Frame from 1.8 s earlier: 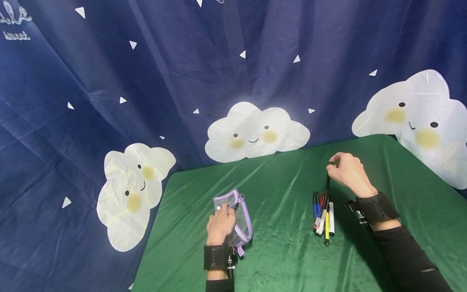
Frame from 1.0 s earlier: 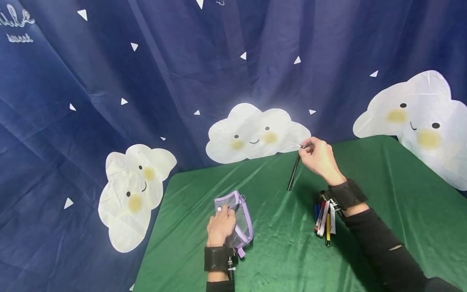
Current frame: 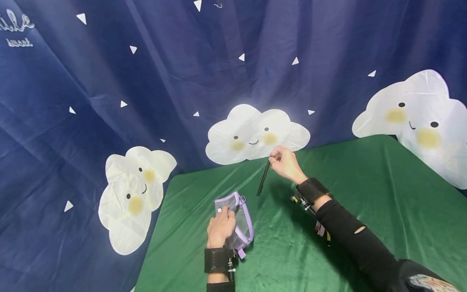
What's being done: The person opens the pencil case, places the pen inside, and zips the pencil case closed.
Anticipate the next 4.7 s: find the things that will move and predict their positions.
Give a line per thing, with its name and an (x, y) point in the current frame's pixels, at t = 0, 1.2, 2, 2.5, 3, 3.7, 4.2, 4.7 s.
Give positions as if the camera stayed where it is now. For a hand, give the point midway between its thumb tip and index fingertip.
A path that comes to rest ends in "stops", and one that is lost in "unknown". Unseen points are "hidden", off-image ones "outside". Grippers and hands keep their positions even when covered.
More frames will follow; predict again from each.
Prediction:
thin black pen: (263, 177) (245, 209) (240, 213) (239, 216) (237, 217) hidden hidden hidden
right hand: (271, 159) (249, 189) (245, 199) (243, 206) (238, 207) (234, 207) (234, 212) (235, 214)

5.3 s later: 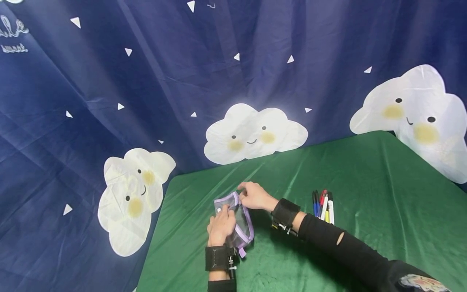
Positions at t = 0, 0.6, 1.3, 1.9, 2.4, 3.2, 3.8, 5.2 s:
white marker with black cap: (331, 212) (331, 212) (331, 212) (331, 212) (329, 216) (334, 204) (314, 181) (268, 165)
right hand: (239, 194) (264, 159) (316, 163) (334, 195) (335, 202) (339, 196) (316, 166) (273, 151)

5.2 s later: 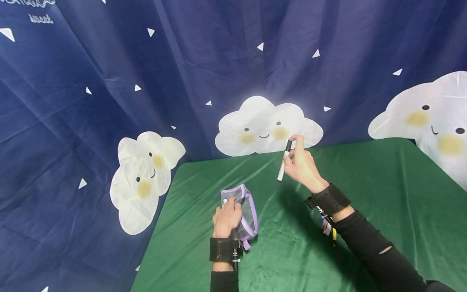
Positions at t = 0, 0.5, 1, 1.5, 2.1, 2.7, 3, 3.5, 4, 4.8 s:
white marker with black cap: (285, 161) (270, 167) (260, 177) (254, 190) (248, 204) (246, 209) (244, 211) (243, 212) hidden hidden
right hand: (289, 148) (274, 156) (264, 165) (256, 177) (250, 194) (246, 204) (245, 206) (244, 216) (240, 218) (241, 221)

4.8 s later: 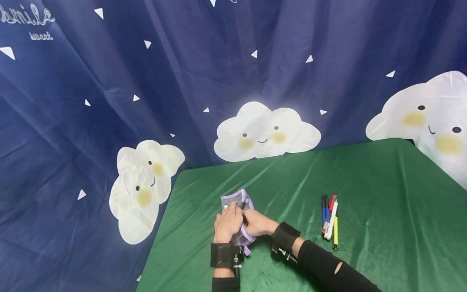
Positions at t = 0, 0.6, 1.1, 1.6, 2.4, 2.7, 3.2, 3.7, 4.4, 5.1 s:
right hand: (241, 226) (239, 235) (245, 233) (248, 208) (287, 158) (305, 156) (327, 170) (337, 187) (341, 201) (340, 195)

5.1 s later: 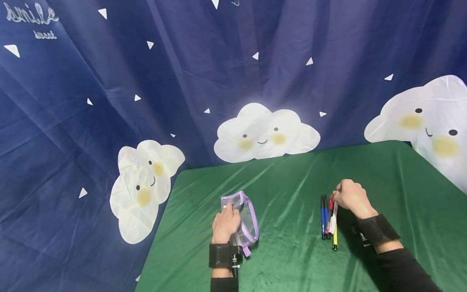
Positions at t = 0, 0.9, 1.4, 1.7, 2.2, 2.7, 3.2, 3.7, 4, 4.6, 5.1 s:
slim white pen: (334, 214) (327, 190) (314, 174) (306, 169) (291, 164) (275, 165) (264, 176) (255, 192) (249, 202) (246, 212) (244, 217)
right hand: (339, 196) (328, 165) (316, 153) (307, 148) (294, 143) (278, 145) (267, 156) (257, 172) (252, 181) (246, 200) (244, 208)

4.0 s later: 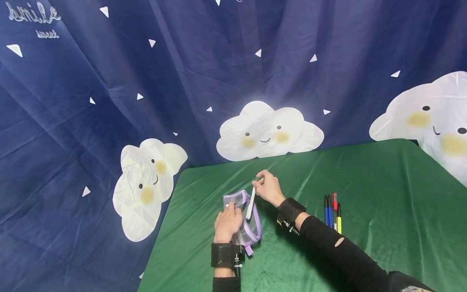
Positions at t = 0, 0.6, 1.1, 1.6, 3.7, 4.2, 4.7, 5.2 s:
slim white pen: (251, 202) (248, 212) (246, 216) (244, 217) hidden hidden hidden hidden
right hand: (255, 180) (248, 199) (246, 208) (244, 213) (244, 235) (243, 232) (249, 235) (252, 230)

